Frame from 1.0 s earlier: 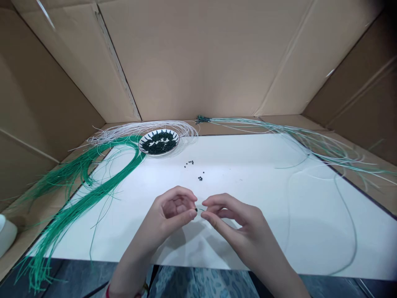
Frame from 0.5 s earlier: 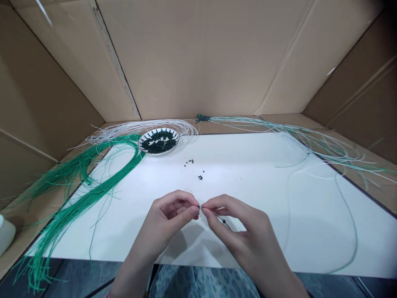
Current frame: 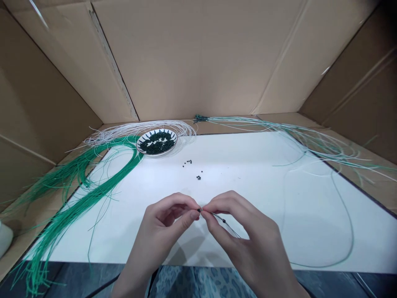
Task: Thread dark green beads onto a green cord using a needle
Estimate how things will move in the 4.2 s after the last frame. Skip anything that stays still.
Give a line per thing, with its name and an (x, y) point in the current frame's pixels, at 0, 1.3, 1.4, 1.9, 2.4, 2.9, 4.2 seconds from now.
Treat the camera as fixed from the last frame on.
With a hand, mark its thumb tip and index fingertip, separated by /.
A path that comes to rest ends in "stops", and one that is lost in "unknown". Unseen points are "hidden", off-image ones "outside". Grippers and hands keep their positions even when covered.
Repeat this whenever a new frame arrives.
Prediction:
green and white cord: (352, 238) (357, 186) (351, 197) (386, 228) outside outside outside
dark green bead: (224, 221) (212, 212) hidden hidden hidden hidden hidden
left hand: (199, 210)/(199, 211) (191, 196)/(188, 204) (184, 188)/(182, 197) (196, 192)/(199, 198) (210, 194)/(194, 188) (199, 206)/(182, 197) (211, 208)/(197, 199)
right hand: (206, 212)/(204, 218) (199, 207)/(198, 212) (203, 205)/(204, 212) (210, 199)/(204, 206) (209, 197)/(211, 209) (204, 212)/(203, 223) (215, 211)/(217, 224)

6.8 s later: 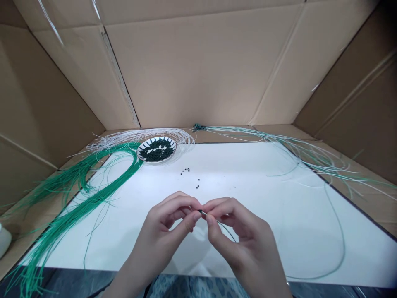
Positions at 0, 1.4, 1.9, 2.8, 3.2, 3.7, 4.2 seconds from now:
green and white cord: (344, 247) (350, 246) (352, 248) (342, 244) stops
left hand: (201, 212)/(206, 215) (205, 215)/(208, 217) (205, 213)/(203, 222) (202, 208)/(203, 214) (203, 211)/(205, 210) (206, 210)/(204, 209) (210, 208)/(204, 207)
right hand: (206, 216)/(207, 226) (207, 213)/(207, 222) (206, 215)/(205, 223) (207, 210)/(211, 222) (206, 221)/(215, 231) (206, 219)/(212, 232) (206, 219)/(212, 230)

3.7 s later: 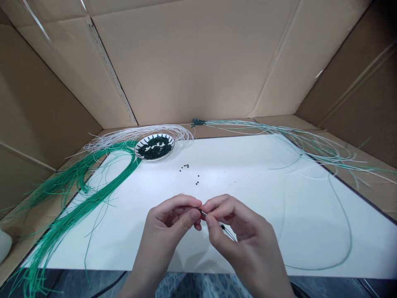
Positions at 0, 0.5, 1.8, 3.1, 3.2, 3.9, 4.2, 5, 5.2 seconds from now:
green and white cord: (351, 240) (353, 240) (361, 245) (361, 237) (358, 239) (360, 239) (363, 241) (370, 244) (375, 246)
dark green bead: (223, 228) (223, 226) hidden (232, 228) (231, 230) (233, 239) (236, 242) stops
dark green bead: hidden hidden hidden (228, 224) (226, 227) (227, 235) (230, 237) stops
dark green bead: hidden (202, 210) (202, 210) (223, 225) (225, 226) (226, 234) (230, 236) stops
left hand: (204, 207)/(202, 207) (208, 206)/(202, 205) (201, 206)/(199, 206) (203, 207)/(204, 202) (202, 207)/(203, 203) (206, 217)/(195, 216) (208, 218)/(195, 217) (209, 217)/(198, 217) (210, 217)/(199, 215)
right hand: (205, 218)/(211, 231) (205, 217)/(211, 229) (206, 211)/(204, 224) (205, 212)/(213, 226) (205, 215)/(213, 228) (209, 225)/(212, 237) (210, 226)/(215, 240) stops

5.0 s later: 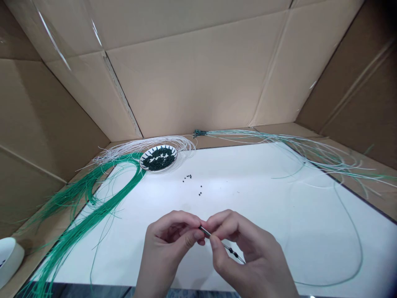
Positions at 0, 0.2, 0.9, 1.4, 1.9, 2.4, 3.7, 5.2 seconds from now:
green and white cord: (362, 255) (365, 257) (375, 264) (368, 261) (379, 267) (395, 282) (374, 264) (378, 275)
thin beading needle: (205, 231) (205, 230) (208, 229) (208, 228) hidden hidden hidden (245, 216)
dark green bead: (200, 227) (201, 226) (204, 228) (204, 226) (202, 229) (207, 238) hidden hidden
left hand: (210, 228)/(200, 228) (211, 228)/(200, 226) (209, 227)/(202, 229) (209, 226)/(202, 228) (208, 230)/(204, 232) (209, 240)/(208, 243) (201, 214)/(204, 227) (189, 177)/(189, 172)
right hand: (211, 237)/(217, 253) (212, 238)/(218, 253) (208, 235)/(219, 243) (212, 235)/(218, 248) (206, 228)/(211, 242) (210, 234)/(217, 251) (212, 225)/(214, 231) (252, 220)/(250, 227)

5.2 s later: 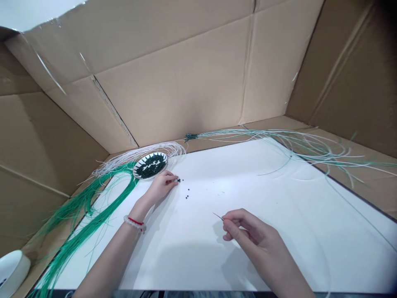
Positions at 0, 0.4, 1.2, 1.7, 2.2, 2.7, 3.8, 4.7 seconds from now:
green and white cord: (328, 265) (323, 269) (338, 254) (245, 235) (231, 230) (242, 234) (247, 239) (308, 235)
thin beading needle: (218, 216) (214, 216) (193, 204) (165, 223) (159, 230) (159, 232) hidden hidden
dark green bead: (179, 180) (181, 181) (182, 201) (159, 224) (154, 229) (156, 230) (163, 235) (162, 240)
left hand: (179, 182)/(179, 177) (182, 181)/(183, 177) (182, 201)/(183, 199) (159, 222)/(162, 221) (154, 229)/(154, 229) (159, 231)/(157, 230) (165, 235)/(163, 236) (163, 236)/(169, 234)
right hand: (223, 219)/(224, 227) (220, 218)/(220, 226) (196, 205)/(199, 213) (168, 223)/(166, 234) (162, 232)/(161, 242) (160, 236)/(162, 247) (163, 236)/(168, 245) (159, 235)/(163, 247)

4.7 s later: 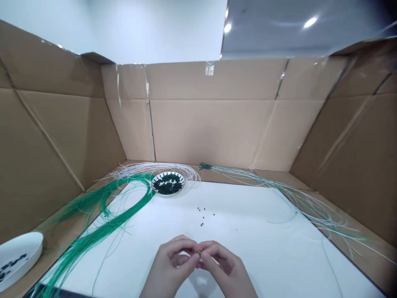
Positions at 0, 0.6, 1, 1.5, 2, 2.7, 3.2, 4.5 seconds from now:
green and white cord: (332, 272) outside (290, 278) (259, 251) (247, 246) stops
thin beading needle: hidden hidden hidden hidden (192, 244) (191, 251) (192, 252) hidden
left hand: (204, 252)/(204, 253) (201, 249)/(199, 250) (195, 240)/(193, 246) (188, 233)/(187, 241) (193, 239)/(188, 236) (194, 244)/(188, 239) (193, 245)/(190, 242) (193, 242)/(189, 237)
right hand: (202, 250)/(199, 263) (198, 250)/(199, 260) (193, 245)/(192, 248) (194, 254)/(193, 244) (193, 247)/(195, 255) (192, 259)/(195, 271) (192, 257)/(199, 267) (189, 244)/(188, 256)

